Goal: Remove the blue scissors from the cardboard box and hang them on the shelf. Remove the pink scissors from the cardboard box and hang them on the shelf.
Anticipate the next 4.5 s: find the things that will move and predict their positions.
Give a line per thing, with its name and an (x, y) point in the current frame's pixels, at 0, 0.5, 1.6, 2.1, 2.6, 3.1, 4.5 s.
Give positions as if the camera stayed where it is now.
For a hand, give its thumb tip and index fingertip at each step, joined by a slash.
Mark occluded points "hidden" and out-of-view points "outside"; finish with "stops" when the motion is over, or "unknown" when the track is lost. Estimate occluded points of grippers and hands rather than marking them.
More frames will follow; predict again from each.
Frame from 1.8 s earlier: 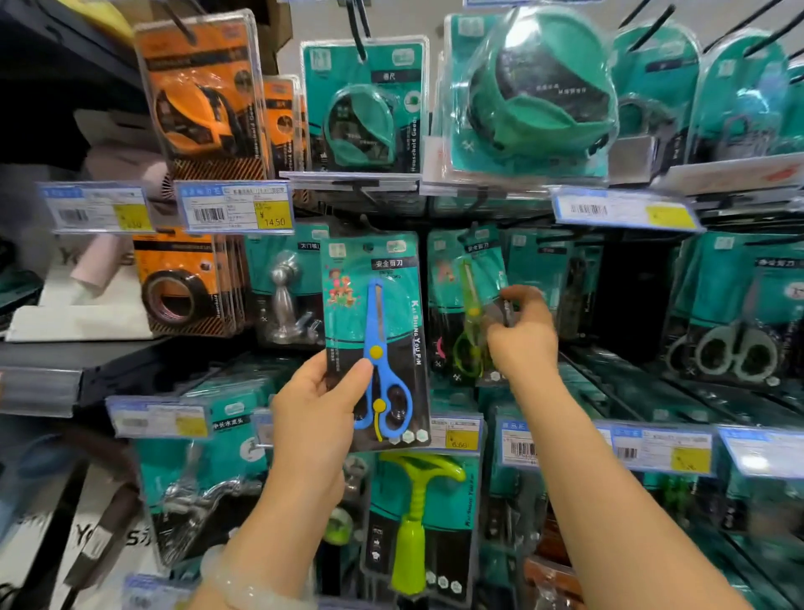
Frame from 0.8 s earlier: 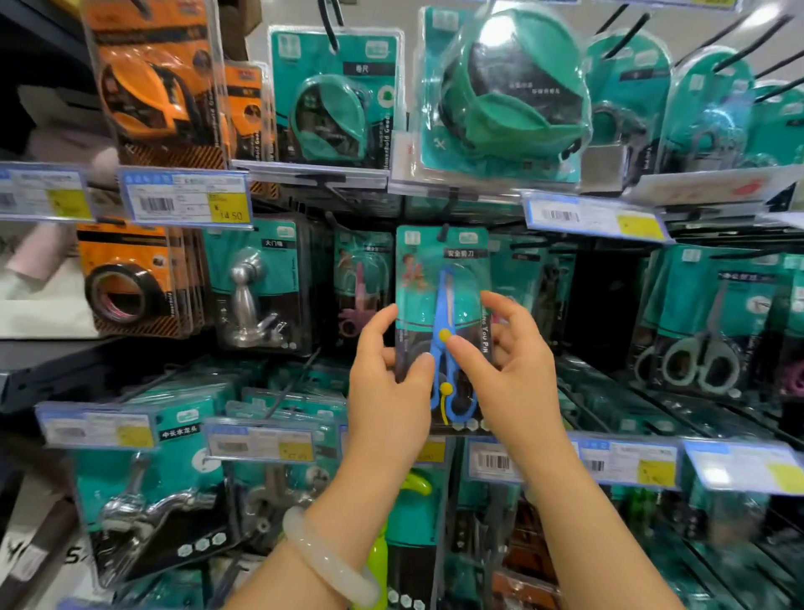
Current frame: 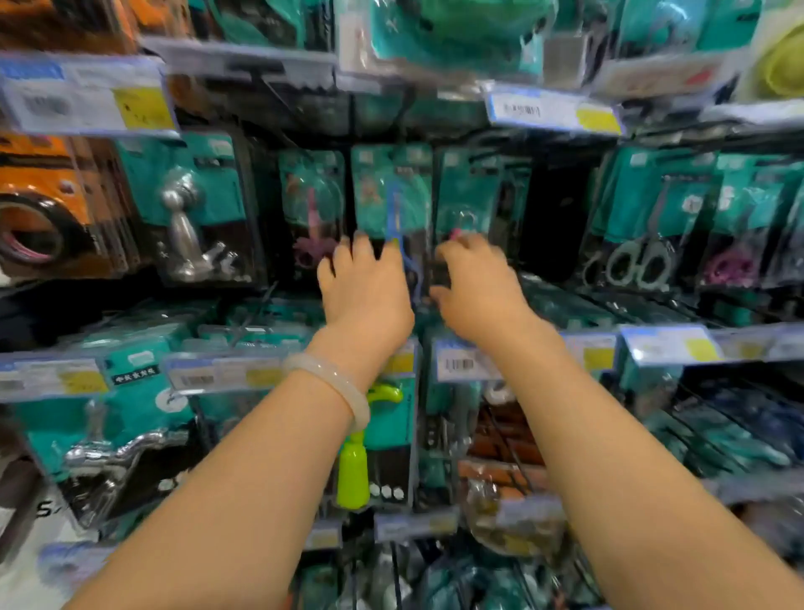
left hand: (401, 297)/(386, 248) (642, 580)/(650, 512) outside outside outside outside outside
right hand: (432, 287)/(440, 251) (673, 576)/(671, 534) outside outside outside outside outside

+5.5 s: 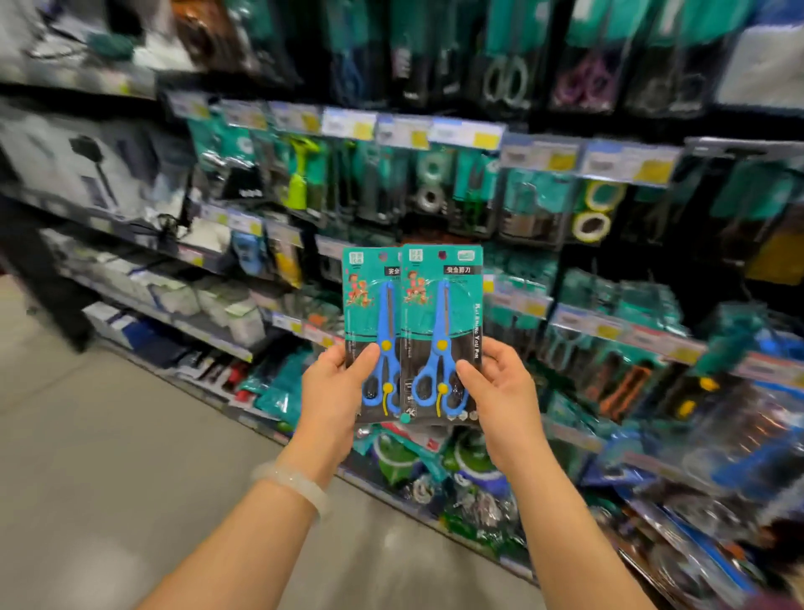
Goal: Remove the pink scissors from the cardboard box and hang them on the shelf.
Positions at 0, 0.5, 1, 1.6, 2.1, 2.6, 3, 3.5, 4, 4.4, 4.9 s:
blue scissors in teal pack: (442, 333) (352, 228) (323, 122) (290, 37) (305, 36) (334, 46) (351, 46) hidden hidden hidden hidden
blue scissors in teal pack: (373, 333) (283, 220) (259, 100) (234, 44) (229, 38) (225, 28) (244, 35) (257, 27) (265, 10) (266, 14) (292, 26)
left hand: (375, 347)/(380, 338) (293, 233)/(302, 232) (275, 119)/(264, 116) (254, 64)/(254, 63) (249, 55)/(251, 59) (248, 49)/(233, 45) (263, 53)/(264, 49) (285, 56)/(288, 49) (294, 43)/(277, 17) (295, 46)/(277, 18) (311, 48)/(300, 19)
right hand: (457, 362)/(465, 341) (362, 248)/(366, 221) (331, 140)/(332, 122) (300, 59)/(298, 13) (306, 53)/(316, 10) (336, 57)/(345, 26) (352, 59)/(360, 36) (288, 58)/(292, 12) (305, 36)/outside (306, 42)/outside (325, 44)/(338, 13)

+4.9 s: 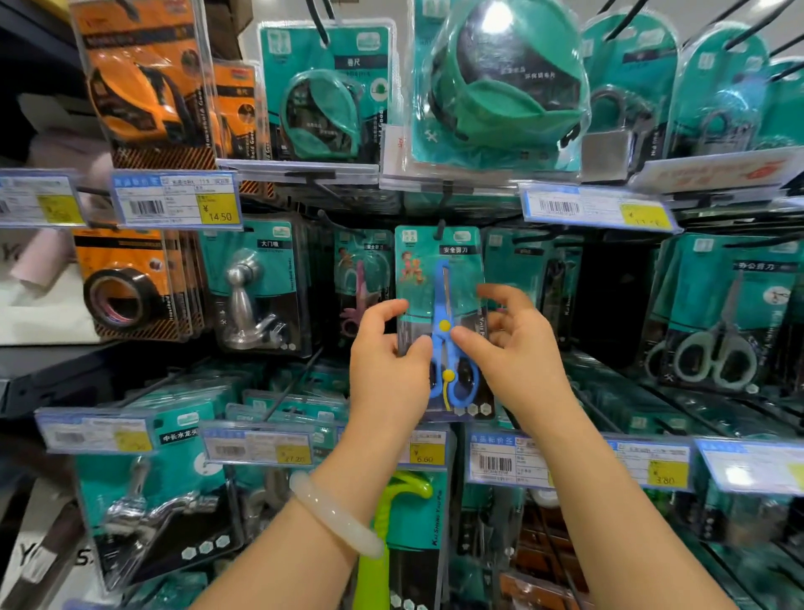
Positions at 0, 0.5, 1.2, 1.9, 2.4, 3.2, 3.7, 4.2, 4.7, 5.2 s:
blue scissors in teal pack: (442, 322) (435, 303) (430, 321) stops
left hand: (425, 333)/(414, 296) (421, 347)/(406, 296) outside/(726, 554) unknown
right hand: (448, 326)/(467, 285) (451, 346)/(464, 280) outside/(739, 572) unknown

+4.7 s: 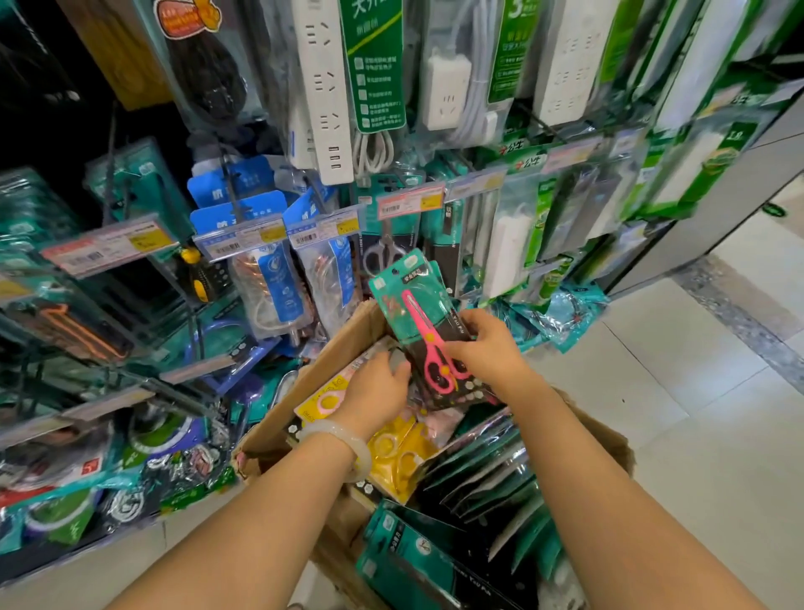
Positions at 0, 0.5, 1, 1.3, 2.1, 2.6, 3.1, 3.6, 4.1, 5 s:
pink scissors in teal pack: (425, 330) (421, 329) (339, 336) (165, 408) outside hidden hidden hidden hidden hidden
pink scissors in teal pack: (442, 296) (362, 337) (255, 357) (50, 457) outside hidden hidden hidden hidden hidden
left hand: (404, 357)/(395, 355) (360, 341)/(377, 349) (249, 366)/(257, 370) (49, 465)/(54, 459) outside unknown
right hand: (434, 344)/(443, 324) (422, 349)/(429, 330) (338, 361)/(346, 329) (177, 431)/(182, 391) outside outside unknown

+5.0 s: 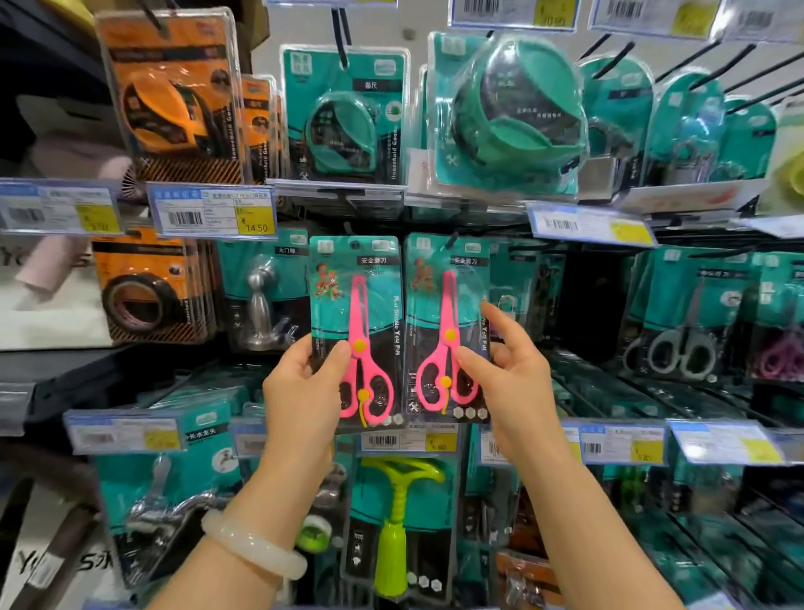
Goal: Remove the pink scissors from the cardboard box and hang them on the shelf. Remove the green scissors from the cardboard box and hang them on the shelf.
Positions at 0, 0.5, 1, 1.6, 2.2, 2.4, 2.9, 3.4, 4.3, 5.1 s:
pink scissors in teal pack: (448, 328) (442, 316) (455, 245) hidden hidden hidden hidden hidden hidden hidden
pink scissors in teal pack: (358, 333) (352, 333) (428, 351) (456, 320) (452, 324) (444, 316) (439, 311) stops
left hand: (345, 342)/(347, 325) (339, 339)/(342, 326) (412, 360)/(425, 341) (439, 327)/(429, 293) (438, 331)/(438, 299) (426, 336)/(419, 299) (432, 362)/(388, 310) (645, 534)/(648, 483) outside outside
right hand: (455, 346)/(477, 297) (449, 332)/(465, 301) (434, 356)/(464, 318) (463, 322)/(487, 290) (458, 316)/(474, 292) (453, 313)/(469, 290) (457, 349)/(480, 322) (684, 546)/(674, 501) unknown

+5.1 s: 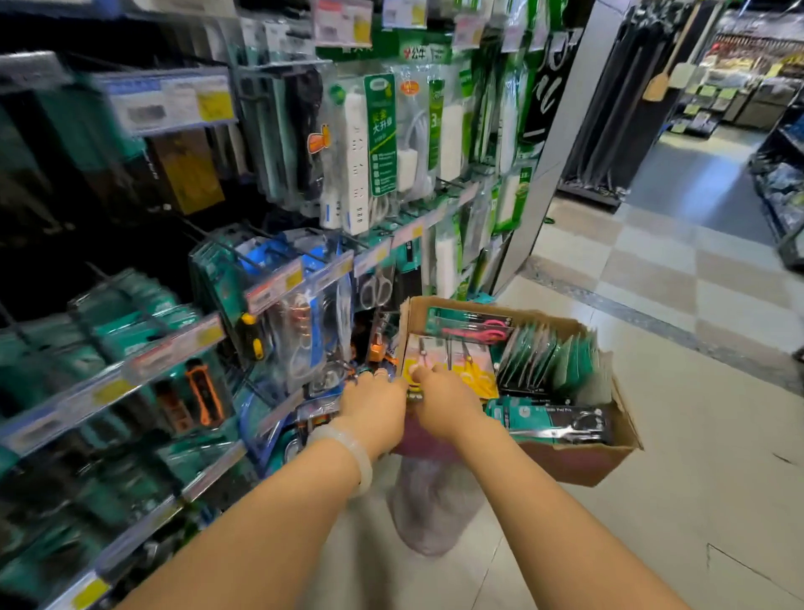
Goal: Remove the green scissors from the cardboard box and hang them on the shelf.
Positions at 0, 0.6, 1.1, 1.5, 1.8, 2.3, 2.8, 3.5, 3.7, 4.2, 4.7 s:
pink scissors in teal pack: (469, 327) (469, 327) (445, 328) (438, 308) (436, 301) (373, 323) (240, 442) hidden hidden hidden hidden
left hand: (391, 409)/(392, 384) (442, 357)/(436, 346) (446, 359)/(434, 344) (452, 340)/(439, 339) (432, 304)/(432, 303) (369, 338)/(383, 332) (156, 559)/(179, 526) unknown
right hand: (421, 399)/(418, 379) (463, 339)/(460, 320) (475, 332)/(467, 322) (470, 310)/(467, 306) (460, 302)/(453, 290) (407, 325)/(413, 307) (289, 464)/(282, 463) unknown

